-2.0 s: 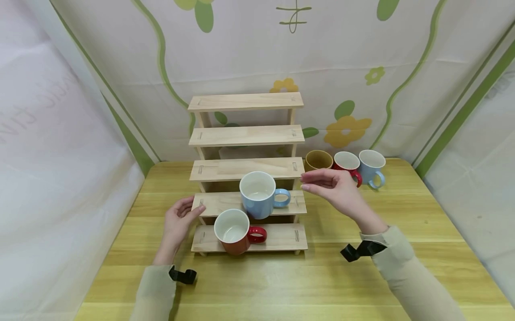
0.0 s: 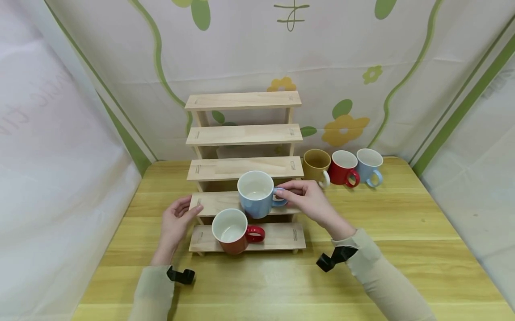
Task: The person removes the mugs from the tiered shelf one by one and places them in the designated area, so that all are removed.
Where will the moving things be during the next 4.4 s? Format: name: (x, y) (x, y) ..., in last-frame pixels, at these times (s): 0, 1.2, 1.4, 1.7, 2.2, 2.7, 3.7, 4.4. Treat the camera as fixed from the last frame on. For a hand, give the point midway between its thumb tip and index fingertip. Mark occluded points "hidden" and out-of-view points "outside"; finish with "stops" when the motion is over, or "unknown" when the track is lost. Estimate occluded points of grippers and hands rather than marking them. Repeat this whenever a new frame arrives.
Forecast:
light blue mug: (256, 193) (259, 194) (259, 194) (261, 194) (264, 193) (273, 190) (301, 182) (337, 173)
right hand: (276, 193) (279, 196) (280, 196) (281, 197) (285, 197) (297, 195) (327, 188) (365, 181)

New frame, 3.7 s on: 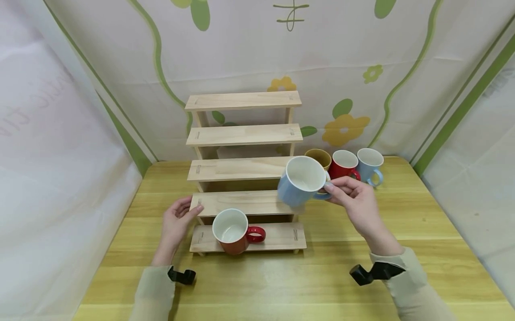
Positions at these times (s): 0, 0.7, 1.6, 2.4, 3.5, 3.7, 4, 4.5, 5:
light blue mug: (302, 182) (338, 173) (394, 166) (410, 164) (397, 165) stops
right hand: (327, 187) (365, 181) (417, 177) (427, 173) (410, 171) (409, 172) (408, 175) (410, 171) (419, 153)

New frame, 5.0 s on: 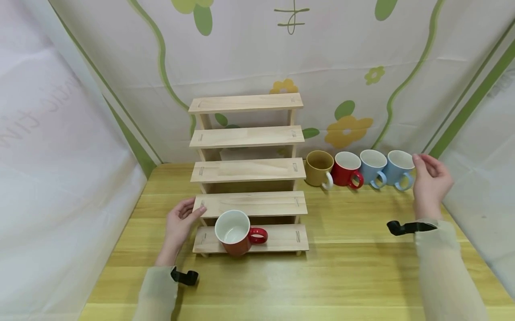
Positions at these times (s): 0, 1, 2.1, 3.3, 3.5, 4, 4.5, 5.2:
right hand: (422, 155) (356, 154) (280, 203) (257, 239) (254, 238) (252, 235) (254, 237) (257, 239)

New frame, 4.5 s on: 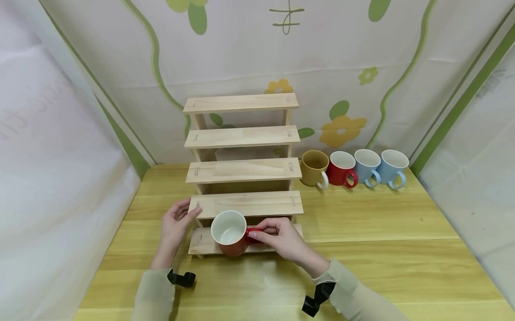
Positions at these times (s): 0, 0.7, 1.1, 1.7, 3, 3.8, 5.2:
red mug: (230, 233) (234, 233) (232, 235) (235, 236) (270, 213) (309, 190) (336, 189)
right hand: (250, 237) (254, 239) (253, 241) (258, 241) (295, 219) (334, 199) (357, 200)

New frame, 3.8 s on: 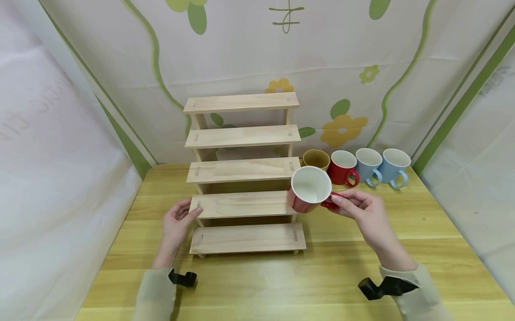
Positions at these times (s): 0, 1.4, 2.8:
red mug: (310, 189) (337, 189) hidden
right hand: (334, 199) (359, 199) unknown

